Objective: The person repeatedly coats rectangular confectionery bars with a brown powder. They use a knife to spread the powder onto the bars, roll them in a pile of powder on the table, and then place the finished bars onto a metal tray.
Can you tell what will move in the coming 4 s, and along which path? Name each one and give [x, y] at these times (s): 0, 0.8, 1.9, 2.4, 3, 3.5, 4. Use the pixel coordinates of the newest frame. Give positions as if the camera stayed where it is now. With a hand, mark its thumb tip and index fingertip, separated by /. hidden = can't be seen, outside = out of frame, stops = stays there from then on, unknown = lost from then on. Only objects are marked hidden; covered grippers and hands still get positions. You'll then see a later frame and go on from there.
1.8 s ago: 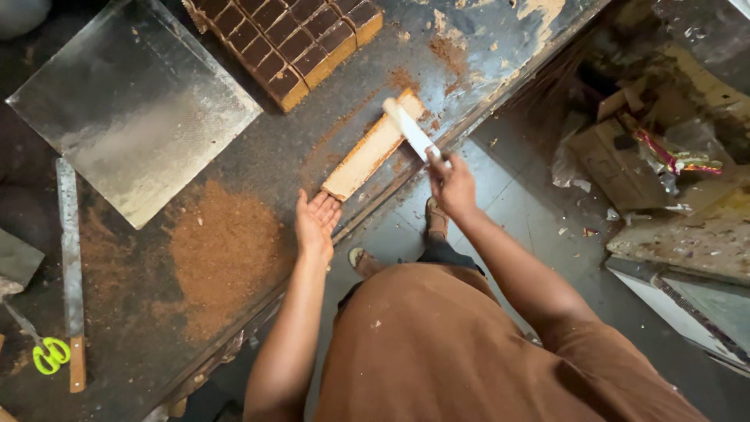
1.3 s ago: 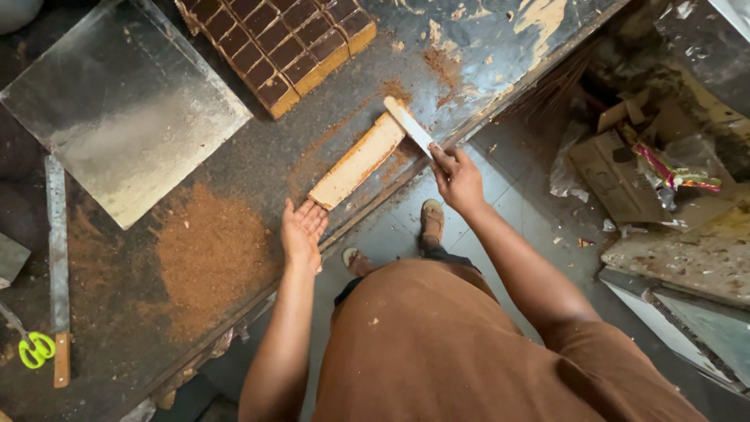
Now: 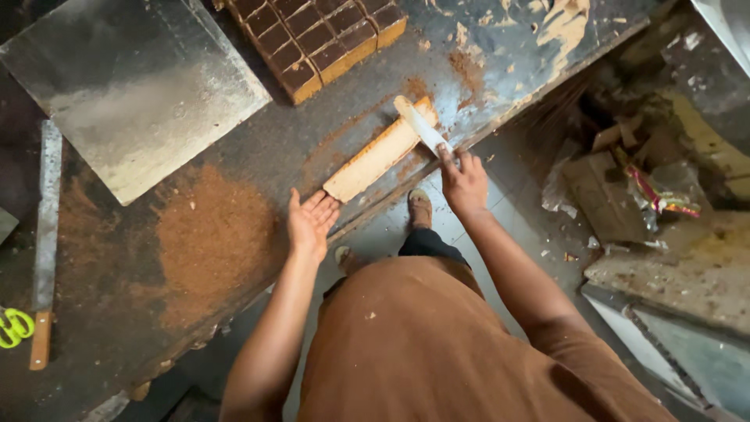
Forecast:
metal palette knife: [424, 129] [494, 13] stops
chocolate-topped cake strip: [380, 151] [380, 151] [380, 151] [380, 151] [380, 151] [380, 151] [348, 153]
left hand: [292, 192]/[325, 192] [219, 216]/[193, 223] [211, 213]/[212, 198] [256, 200]/[258, 185] [263, 200]/[270, 187] [311, 191]/[306, 188] [306, 187]/[302, 195]
right hand: [444, 166]/[440, 147] [437, 69]/[437, 53] [383, 107]/[371, 114] [347, 198]/[345, 157] [343, 216]/[336, 174] [430, 114]/[446, 79] [382, 99]/[397, 75]

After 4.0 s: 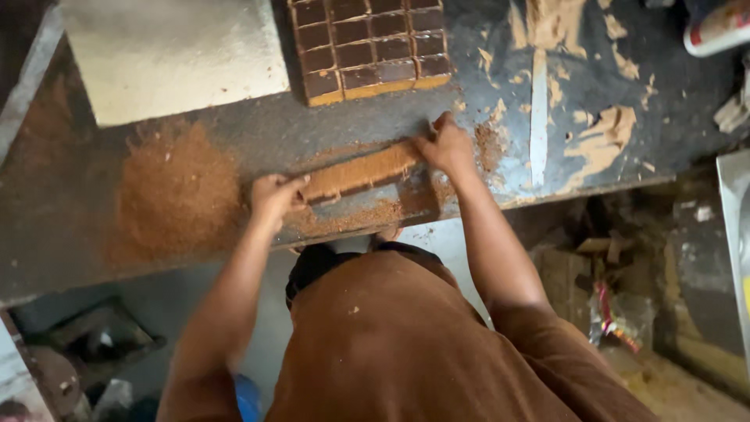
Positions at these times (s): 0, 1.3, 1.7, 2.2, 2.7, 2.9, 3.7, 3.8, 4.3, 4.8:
chocolate-topped cake strip: [359, 171] [377, 154] [366, 163] [361, 158] [243, 121] [195, 93] [179, 84] [175, 84] [185, 79] [185, 79]
left hand: [305, 179]/[297, 184] [333, 180]/[288, 142] [328, 195]/[287, 162] [323, 180]/[325, 157] [200, 142]/[200, 117] [159, 113]/[154, 88] [148, 106]/[139, 76] [148, 109]/[135, 73] [261, 145]/[225, 100] [327, 184]/[290, 148]
right hand: [415, 137]/[440, 122] [428, 148]/[446, 151] [418, 174]/[444, 141] [395, 170]/[383, 132] [280, 131]/[275, 102] [233, 98]/[231, 73] [215, 88]/[207, 63] [216, 92]/[197, 56] [419, 148]/[433, 128] [365, 151]/[370, 124]

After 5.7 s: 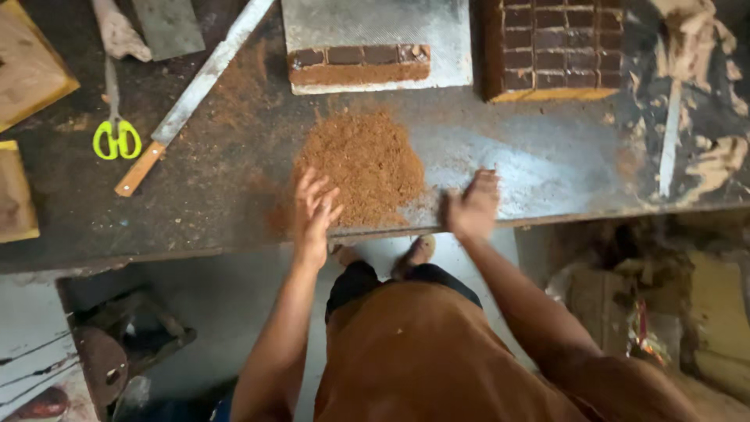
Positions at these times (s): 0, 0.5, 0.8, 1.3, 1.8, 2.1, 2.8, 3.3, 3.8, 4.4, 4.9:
metal palette knife: [670, 136] [670, 136] [670, 136] [670, 136] [670, 136] [670, 136] [670, 136] [670, 160] [741, 236] [656, 211] [588, 184]
chocolate-topped cake strip: [557, 86] [557, 86] [557, 86] [537, 115] [516, 168] [496, 220] [521, 193] [526, 180] stops
left hand: [324, 199]/[310, 174] [349, 149]/[355, 132] [441, 160]/[447, 157] [488, 128]/[477, 109] [466, 186]/[457, 165] [442, 235]/[429, 214] [496, 242]/[494, 204] [551, 230]/[544, 196] [561, 225]/[550, 193] [450, 199]/[446, 205] [445, 189]/[437, 179]
right hand: [443, 185]/[473, 166] [400, 201]/[377, 182] [440, 209]/[439, 172] [582, 129]/[619, 106] [556, 164]/[576, 138] [544, 216]/[564, 187] [621, 183]/[648, 176] [665, 177]/[668, 170] [737, 258]/[740, 248] [664, 242]/[651, 232] [579, 220]/[587, 206]

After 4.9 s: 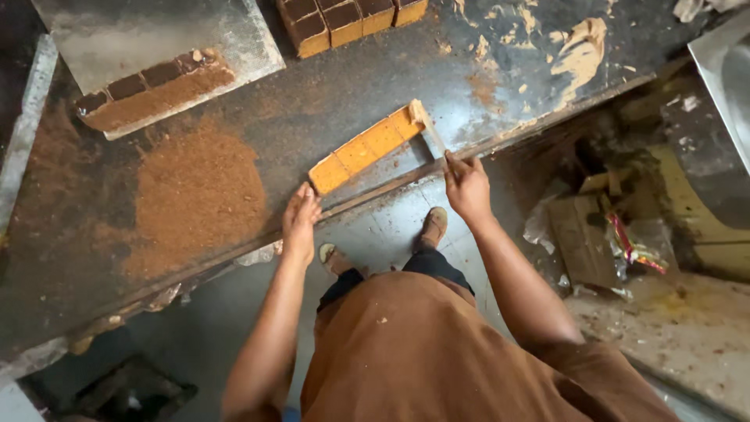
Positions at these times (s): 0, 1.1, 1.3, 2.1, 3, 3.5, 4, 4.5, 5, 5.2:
metal palette knife: [432, 135] [376, 169] [359, 187] [352, 203] [408, 153] [402, 164] [398, 183] [505, 82] [512, 101] [512, 101]
left hand: [307, 194]/[310, 185] [308, 187]/[317, 182] [305, 189]/[310, 182] [276, 189]/[301, 179] [274, 192]/[300, 184] [272, 189]/[308, 179] [280, 188]/[312, 180] [279, 199]/[300, 189] [208, 237]/[216, 219] [159, 275]/[170, 252]
right hand: [446, 169]/[448, 154] [406, 204]/[401, 186] [386, 215]/[382, 200] [376, 233]/[371, 216] [424, 190]/[422, 169] [421, 209]/[419, 185] [422, 215]/[419, 204] [504, 114]/[522, 92] [244, 201]/[237, 171] [170, 194]/[163, 160]

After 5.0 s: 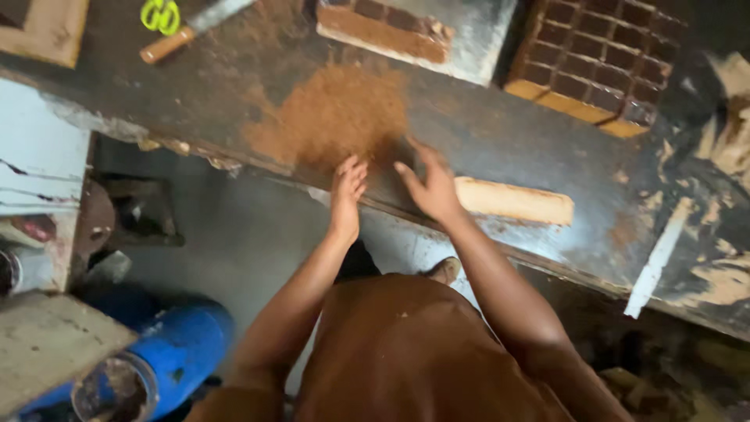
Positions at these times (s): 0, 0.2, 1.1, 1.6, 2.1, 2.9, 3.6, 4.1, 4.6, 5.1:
metal palette knife: [657, 258] [657, 258] [657, 258] [657, 258] [657, 258] [657, 258] [657, 258] [687, 254] outside [663, 271]
chocolate-topped cake strip: [510, 202] [510, 202] [510, 202] [510, 202] [510, 202] [511, 241] [537, 214] [581, 233] stops
left hand: [345, 169]/[355, 156] [286, 166]/[301, 152] [399, 156]/[414, 151] [402, 175]/[413, 170] [423, 196]/[423, 189] [459, 244]/[446, 218] [475, 229]/[459, 189] [564, 272]/[575, 236] [608, 273]/[611, 236] [601, 274]/[598, 236]
right hand: [400, 168]/[413, 139] [340, 110]/[358, 80] [547, 216]/[569, 208] [523, 211]/[566, 194] [513, 223]/[548, 205] [541, 257]/[589, 240] [567, 249]/[617, 227] [665, 288]/[689, 277] [730, 374]/outside [646, 312]/[662, 293]

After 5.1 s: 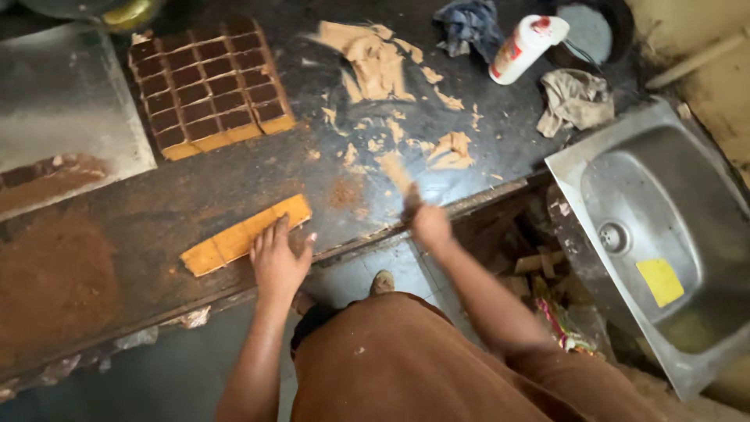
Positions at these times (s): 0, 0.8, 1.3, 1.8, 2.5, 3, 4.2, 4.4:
metal palette knife: [403, 184] [428, 194] [465, 212] [339, 220] [314, 207] [253, 233] [286, 215] hidden
chocolate-topped cake strip: [246, 234] [246, 234] [246, 234] [247, 226] [278, 216] stops
left hand: [312, 237]/[284, 213] [319, 237]/[307, 214] [347, 237]/[344, 211] [210, 262]/[174, 247] [206, 258]/[196, 237] [203, 253]/[200, 238] [177, 255]/[196, 244] [150, 260]/[140, 254]
right hand: [416, 222]/[414, 200] [434, 229]/[435, 204] [475, 256]/[480, 227] [369, 245]/[361, 229] [336, 241]/[335, 222] [286, 269]/[280, 248] [323, 264]/[312, 250] [331, 169]/[321, 151]

